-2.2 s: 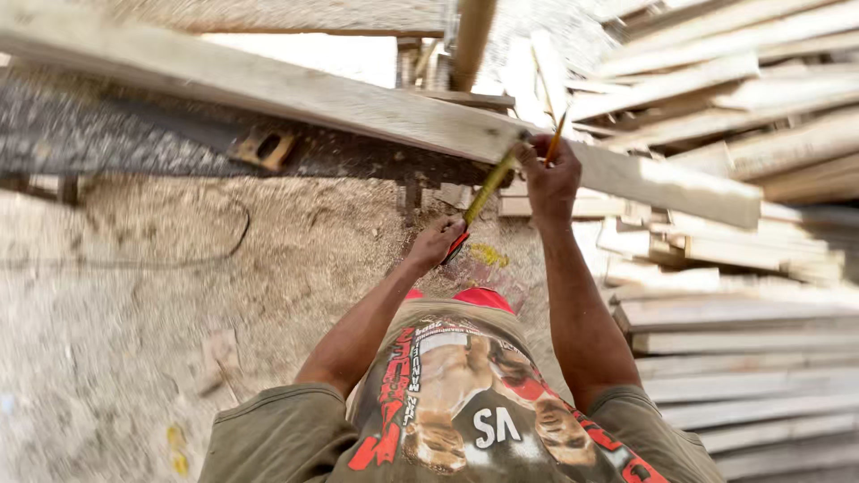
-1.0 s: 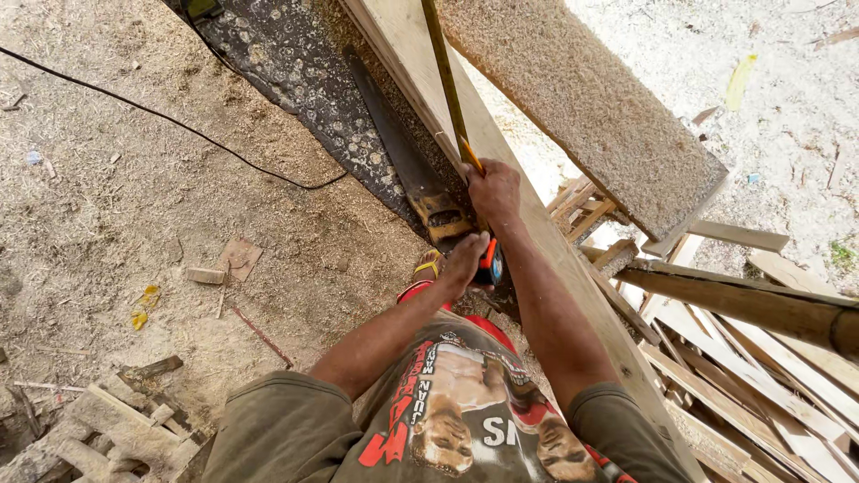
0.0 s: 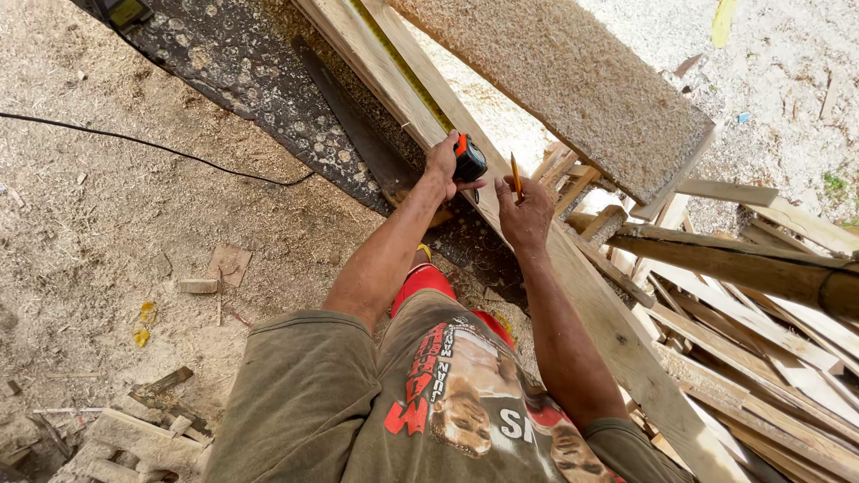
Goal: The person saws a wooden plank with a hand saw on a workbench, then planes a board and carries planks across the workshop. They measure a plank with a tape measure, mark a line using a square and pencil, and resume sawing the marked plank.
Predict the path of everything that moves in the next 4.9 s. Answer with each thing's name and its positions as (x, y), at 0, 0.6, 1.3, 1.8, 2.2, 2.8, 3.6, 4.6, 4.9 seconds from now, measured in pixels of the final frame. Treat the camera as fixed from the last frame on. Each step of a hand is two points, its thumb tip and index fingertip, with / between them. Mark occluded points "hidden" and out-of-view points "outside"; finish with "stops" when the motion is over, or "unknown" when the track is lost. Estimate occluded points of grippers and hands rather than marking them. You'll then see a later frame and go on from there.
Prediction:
orange and black tape measure: (467, 160) (573, 303) (619, 409) (608, 397) (605, 397) (598, 398) (537, 303) (450, 472) outside
yellow pencil: (515, 177) (657, 325) (695, 403) (658, 372) (655, 372) (656, 375) (597, 333) outside outside
left hand: (456, 125)/(471, 142) (583, 287)/(602, 301) (660, 396)/(673, 409) (652, 385)/(662, 398) (650, 384)/(659, 398) (643, 383)/(651, 397) (542, 278)/(553, 281) (474, 479)/(469, 477) outside
right hand: (499, 179)/(508, 180) (653, 304)/(630, 305) (676, 395)/(678, 392) (642, 370)/(642, 365) (638, 369)/(638, 365) (643, 368)/(644, 365) (582, 330)/(588, 318) outside outside

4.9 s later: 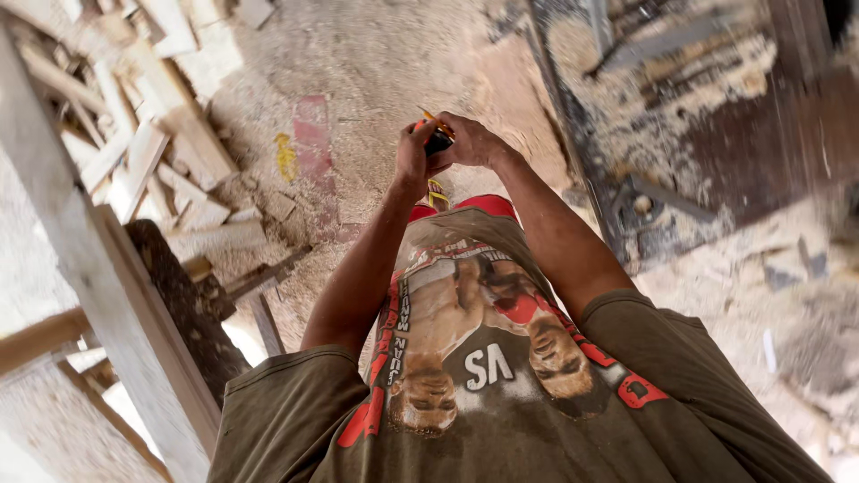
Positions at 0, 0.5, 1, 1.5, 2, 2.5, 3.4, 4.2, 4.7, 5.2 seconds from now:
orange and black tape measure: (435, 138) (591, 138) (681, 57) stops
yellow pencil: (432, 119) (619, 133) (599, 36) (327, 197) (314, 231) (497, 135) outside outside (244, 221) (176, 265)
metal try square: hidden hidden hidden hidden hidden hidden hidden outside (249, 196) (194, 273)
left hand: (430, 118)/(433, 120) (588, 139)/(566, 124) (548, 81)/(540, 80) (330, 198)/(336, 194) (315, 224)/(322, 221) (493, 138)/(491, 138) (632, 14)/(622, 15) (459, 22)/(469, 49) (230, 220)/(238, 216) (204, 280)/(211, 274)
right hand: (423, 165)/(427, 130) (569, 135)/(610, 122) (575, 36)/(583, 37) (329, 212)/(331, 205) (306, 247)/(313, 238) (481, 143)/(484, 139) outside (472, 18)/(460, 23) (244, 242)/(258, 242) (176, 283)/(187, 275)

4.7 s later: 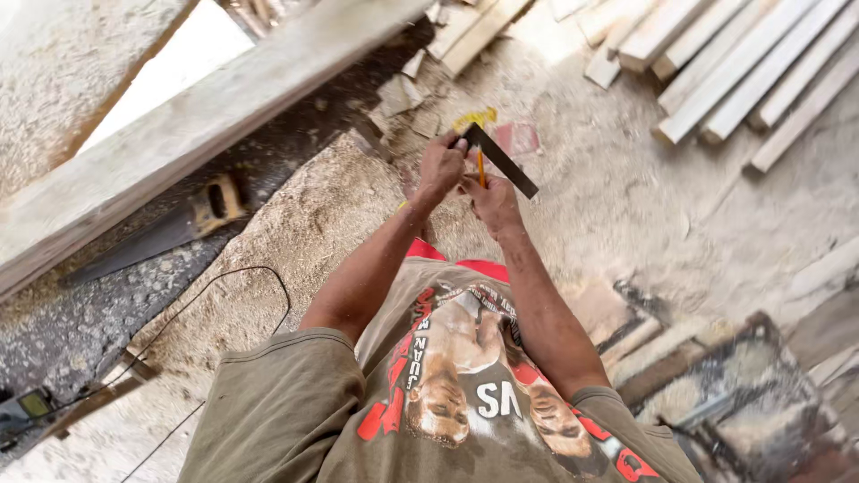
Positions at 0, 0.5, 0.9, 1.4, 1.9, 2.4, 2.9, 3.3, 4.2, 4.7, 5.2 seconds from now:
yellow pencil: (481, 168) (412, 95) (436, 27) outside outside outside outside (474, 54) (644, 300) (678, 480) (682, 473)
metal try square: (494, 156) (399, 108) (431, 59) (418, 10) (421, 14) (422, 15) (423, 14) (421, 11) (649, 293) outside (685, 469)
left hand: (466, 140)/(468, 144) (388, 113)/(390, 114) (405, 35)/(400, 40) outside outside outside outside outside (628, 264)/(646, 243) (642, 420)/(656, 408) (631, 385)/(639, 371)
right hand: (461, 172)/(457, 180) (393, 99)/(399, 105) (414, 31)/(423, 38) outside outside outside outside (463, 53)/(458, 43) (641, 293)/(646, 304) (686, 467)/outside (677, 463)/(672, 463)

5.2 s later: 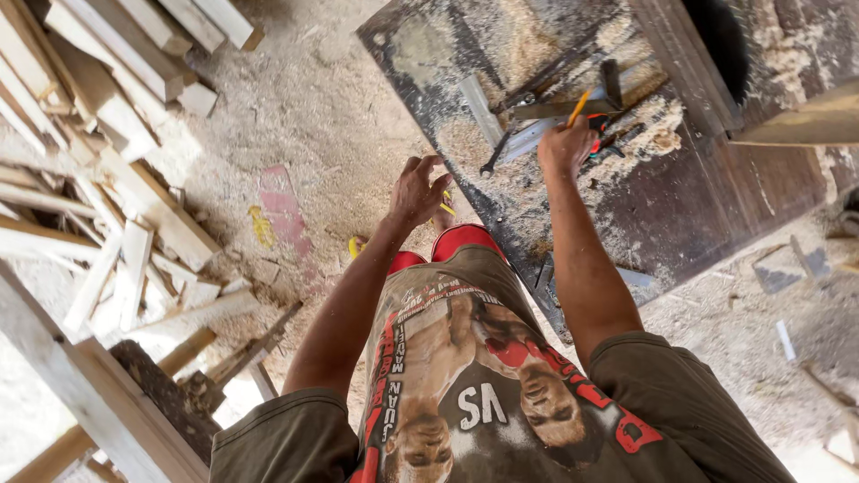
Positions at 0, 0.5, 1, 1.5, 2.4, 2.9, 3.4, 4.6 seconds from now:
hand saw with wooden handle: outside outside outside outside (62, 378) (46, 341) (19, 338) (9, 361)
left hand: (448, 179)/(439, 160) (384, 195)/(372, 183) (220, 365)/(216, 365) (307, 470)/(309, 473) (164, 355)/(146, 371) (156, 343)/(89, 378) (148, 347)/(94, 362) (49, 345)/(79, 346)
right hand: (563, 117)/(567, 118) (426, 95)/(464, 52) (213, 377)/(192, 368) outside (104, 334)/(103, 337) (100, 303)/(96, 307) (85, 316)/(77, 321) (37, 343)/(34, 331)

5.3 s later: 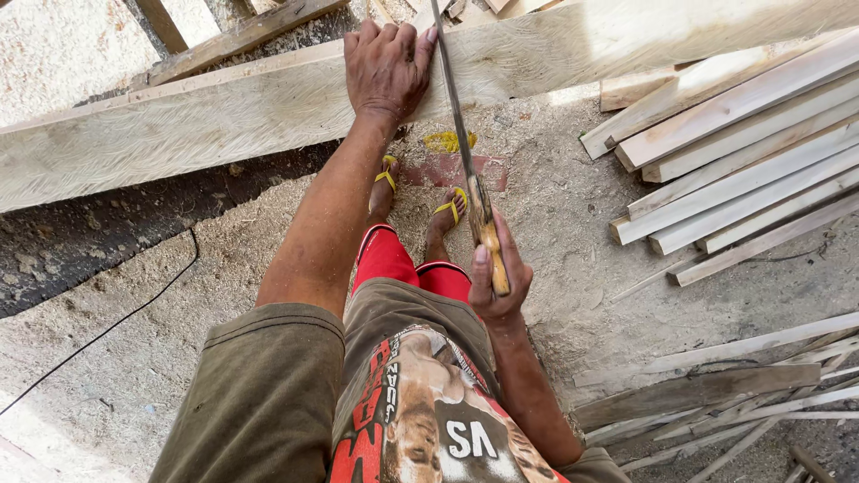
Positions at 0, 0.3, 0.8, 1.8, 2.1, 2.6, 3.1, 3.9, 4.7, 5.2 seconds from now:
hand saw with wooden handle: (463, 148) (449, 67) (443, 48) (437, 20) (464, 179) (459, 166) (459, 147) (437, 38) (453, 126) (449, 92)
left hand: (433, 30)/(409, 49) (432, 30)/(408, 47) (430, 32)/(407, 50) (425, 35)/(407, 52) (424, 32)/(409, 52) (424, 33)/(408, 53) (424, 35)/(408, 54) (421, 37)/(406, 53) (427, 46)/(417, 43) (422, 46)/(412, 44)
right hand: (484, 238)/(499, 200) (465, 153)/(479, 118) (457, 134)/(471, 99) (443, 104)/(461, 66) (475, 265)/(493, 235) (474, 256)/(492, 225) (471, 242)/(488, 212) (444, 112)/(457, 76) (465, 225)/(483, 190) (458, 187)/(476, 152)

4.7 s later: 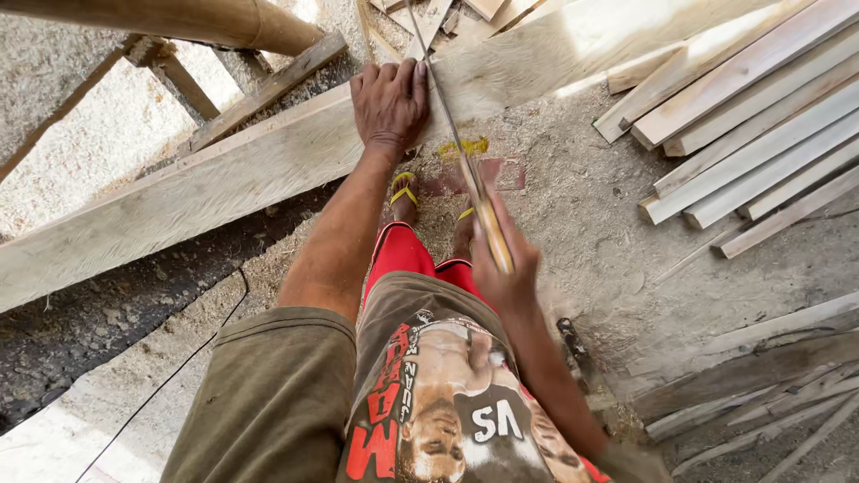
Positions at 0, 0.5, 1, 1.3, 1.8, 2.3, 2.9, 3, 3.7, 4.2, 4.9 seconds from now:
hand saw with wooden handle: (455, 137) (446, 107) (438, 87) (449, 123) (460, 157) (482, 215) (463, 167) (433, 79) (441, 104) (424, 65) (454, 145)
right hand: (481, 226)/(492, 191) (469, 192)/(480, 158) (459, 164)/(466, 130) (466, 184)/(477, 149) (479, 224)/(489, 193) (500, 278)/(511, 247) (489, 242)/(500, 210) (452, 146)/(461, 113) (459, 178)/(471, 145) (450, 147)/(460, 109) (479, 228)/(489, 196)

